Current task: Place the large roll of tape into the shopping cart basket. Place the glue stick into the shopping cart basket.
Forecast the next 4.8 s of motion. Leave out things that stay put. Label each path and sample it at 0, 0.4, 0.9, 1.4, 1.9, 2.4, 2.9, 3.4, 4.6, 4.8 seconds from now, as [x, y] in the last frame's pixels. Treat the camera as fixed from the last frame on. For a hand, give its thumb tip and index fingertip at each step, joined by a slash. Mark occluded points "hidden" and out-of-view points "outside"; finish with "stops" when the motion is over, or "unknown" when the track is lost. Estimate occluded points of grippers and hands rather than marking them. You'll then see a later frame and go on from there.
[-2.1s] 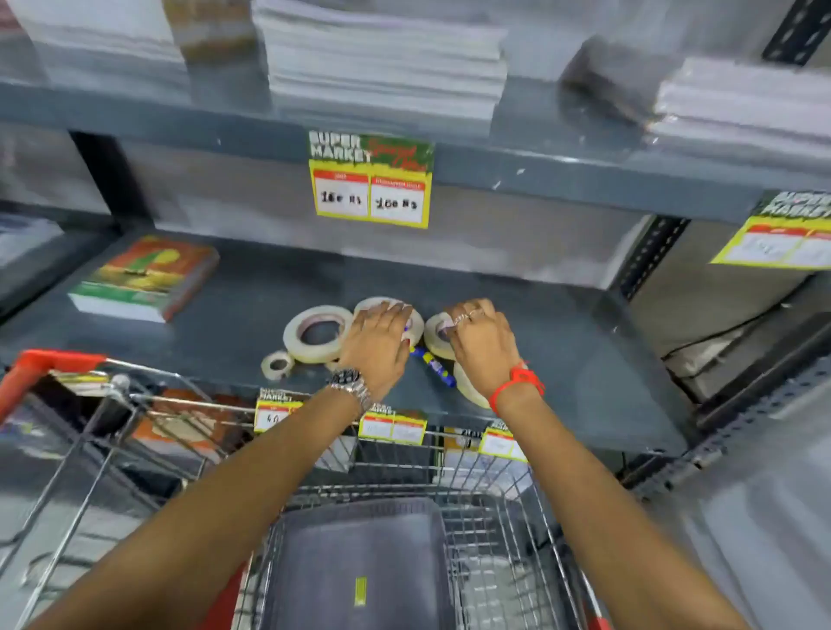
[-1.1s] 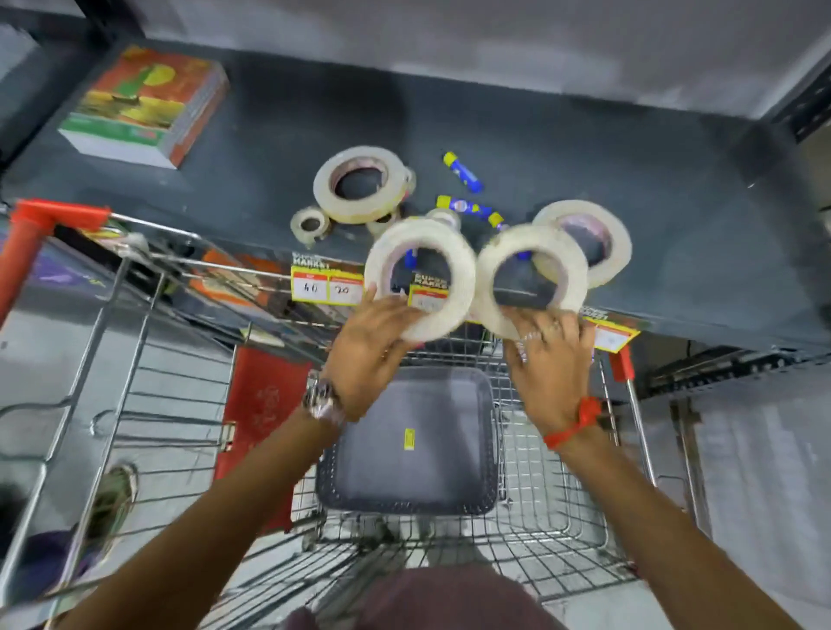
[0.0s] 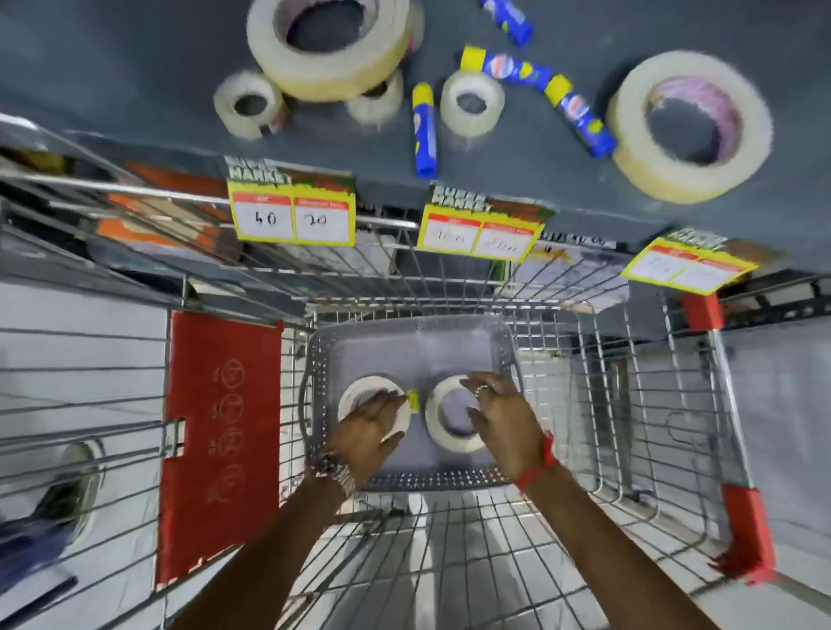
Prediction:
large tape roll: [330, 36] [330, 36] [325, 20] [356, 309] [373, 363] [378, 370] stops
large tape roll: [689, 126] [704, 113] [709, 108] [533, 334] [462, 375] stops
blue and yellow glue stick: [423, 130] [423, 130] [423, 130] [423, 130] [423, 130] [423, 130] [423, 130] [432, 99] [405, 456] [395, 451]
blue and yellow glue stick: [579, 116] [579, 116] [579, 116] [579, 116] [579, 116] [579, 116] [584, 110] [582, 98] [439, 461] [446, 457]
left hand: [402, 423]/[402, 392] [351, 134]/[362, 79] [356, 70]/[351, 21] [365, 374]/[363, 345] [373, 415]/[376, 389] [390, 409]/[386, 373] [437, 109]/[407, 90] [409, 112]/[414, 97] [389, 451]/[399, 428] [418, 390]/[412, 370]
right hand: [473, 406]/[464, 378] [632, 181]/[673, 105] [673, 163]/[674, 110] [501, 399]/[501, 363] [453, 414]/[452, 385] [477, 423]/[466, 403] [596, 115]/[620, 74] [605, 99]/[600, 86] [459, 442]/[451, 435] [461, 409]/[455, 398]

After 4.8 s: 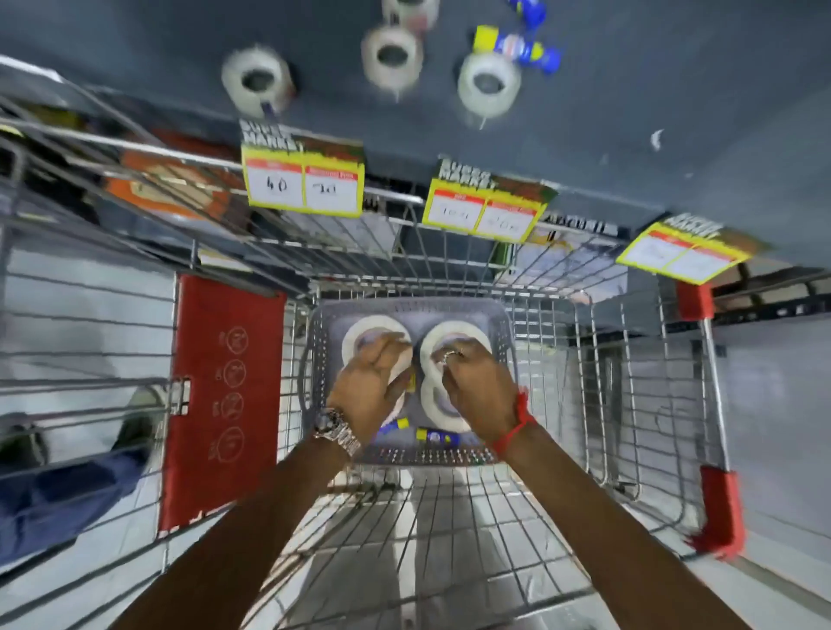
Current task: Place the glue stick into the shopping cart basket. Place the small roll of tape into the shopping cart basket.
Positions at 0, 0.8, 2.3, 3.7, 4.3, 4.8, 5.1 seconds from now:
small tape roll: [257, 81] [257, 81] [257, 81] [280, 83] [324, 223] [384, 414] [397, 429]
small tape roll: [391, 57] [395, 43] hidden [354, 422] stops
small tape roll: [488, 84] [481, 68] [418, 389] stops
small tape roll: [410, 10] [410, 10] hidden [424, 167] [417, 257] [448, 353] [460, 389]
left hand: [414, 364]/[408, 345] [422, 42]/[392, 15] [390, 390]/[389, 360] [280, 117]/[284, 74] [339, 241]/[313, 197] [384, 417]/[384, 395] [398, 437]/[395, 403]
right hand: [454, 386]/[449, 376] [455, 59]/[511, 15] [429, 353]/[427, 335] [402, 202]/[410, 144] [399, 278]/[406, 218] unknown

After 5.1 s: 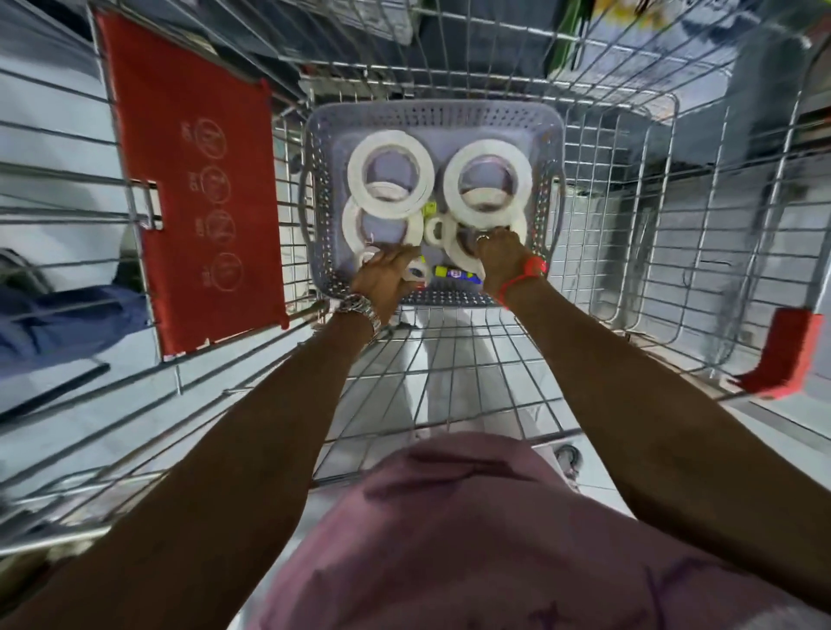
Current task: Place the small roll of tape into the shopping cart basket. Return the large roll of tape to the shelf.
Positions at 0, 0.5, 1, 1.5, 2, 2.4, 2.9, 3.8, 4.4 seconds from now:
large tape roll: [390, 174] [390, 174] [390, 174] [390, 174] [390, 174] [390, 174] [390, 174] [391, 179] outside
large tape roll: [487, 183] [487, 183] [487, 183] [487, 183] [487, 183] [487, 183] [487, 183] [491, 181] outside
small tape roll: [498, 223] [499, 276] stops
blue and yellow glue stick: outside outside outside outside outside [420, 270] [421, 279] stops
blue and yellow glue stick: outside outside outside outside outside [468, 270] [453, 266] stops
left hand: [416, 280]/[412, 244] [452, 212]/[438, 191] outside outside outside [422, 277]/[420, 266] [422, 237]/[417, 195] [404, 231]/[410, 191] [662, 111]/[712, 21]

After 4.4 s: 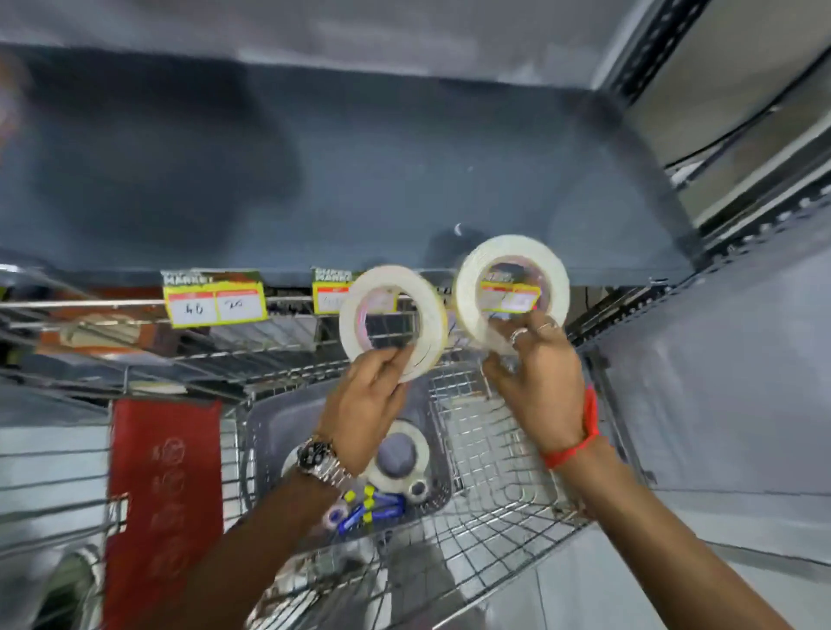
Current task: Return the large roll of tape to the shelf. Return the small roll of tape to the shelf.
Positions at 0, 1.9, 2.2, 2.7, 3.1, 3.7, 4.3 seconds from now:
large tape roll: [299, 464] [313, 464] [313, 464] [302, 470] [297, 466] [349, 416] [489, 184]
large tape roll: [396, 456] [397, 447] [399, 448] [392, 437] [407, 422] [443, 385] [592, 190]
large tape roll: [392, 322] hidden hidden hidden hidden [471, 222] [471, 222]
large tape roll: [512, 294] hidden hidden hidden hidden [564, 229] [564, 229]
left hand: [403, 379]/[407, 343] [301, 532]/[307, 524] [303, 527]/[310, 494] [324, 508]/[308, 495] [320, 497]/[310, 475] [367, 456]/[361, 443] [490, 230]/[490, 198]
right hand: [493, 363]/[495, 331] [387, 483]/[388, 467] [387, 505]/[391, 490] [370, 477]/[381, 454] unknown

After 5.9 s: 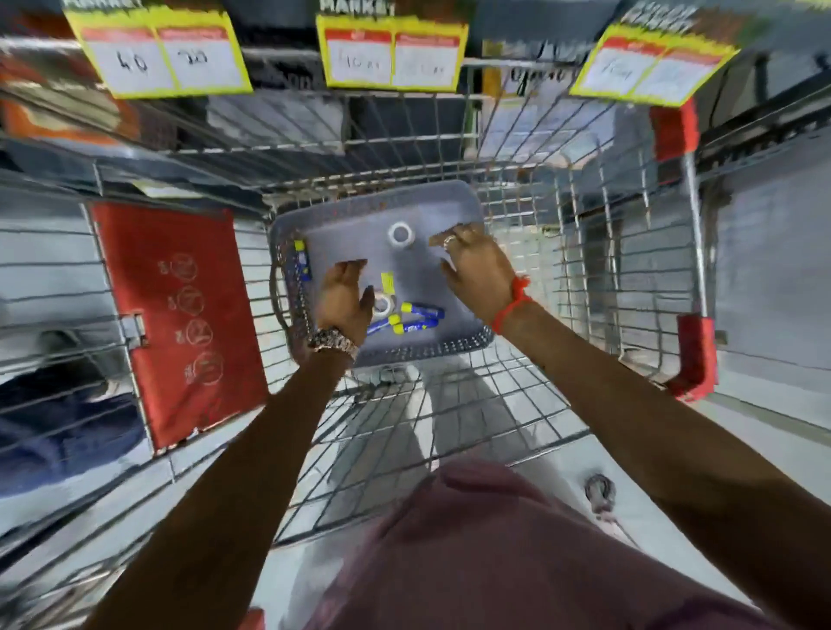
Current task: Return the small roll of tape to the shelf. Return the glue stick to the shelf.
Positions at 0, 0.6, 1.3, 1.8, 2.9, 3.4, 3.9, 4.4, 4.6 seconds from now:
small tape roll: [355, 333] [355, 333] [355, 333] [355, 333] [355, 333] [348, 309] [342, 290] [361, 278] [360, 267]
small tape roll: [317, 347] [317, 347] [317, 347] [317, 347] hidden hidden hidden [326, 315] [331, 318]
small tape roll: [380, 305] [379, 304] [374, 284] [321, 80] hidden hidden hidden hidden hidden
small tape roll: [401, 234] [394, 235] [414, 247] [434, 80] hidden hidden hidden hidden hidden
left hand: [367, 287]/[361, 260] [390, 304]/[367, 299] [388, 292]/[367, 269] [353, 107]/[310, 32] [333, 242]/[328, 212] unknown
right hand: [447, 259]/[441, 252] [402, 244]/[392, 229] [411, 262]/[414, 236] [415, 105]/[430, 33] [406, 255]/[393, 234] unknown

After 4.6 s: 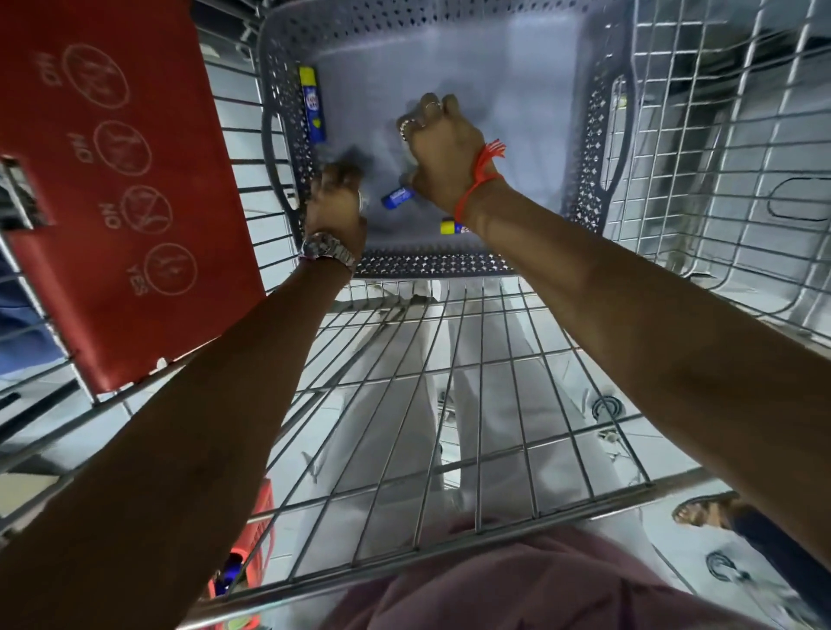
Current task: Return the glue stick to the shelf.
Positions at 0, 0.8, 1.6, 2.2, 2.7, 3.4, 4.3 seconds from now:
blue and yellow glue stick: [453, 227] [453, 227] [453, 227] [453, 227] [453, 227] [480, 241] hidden

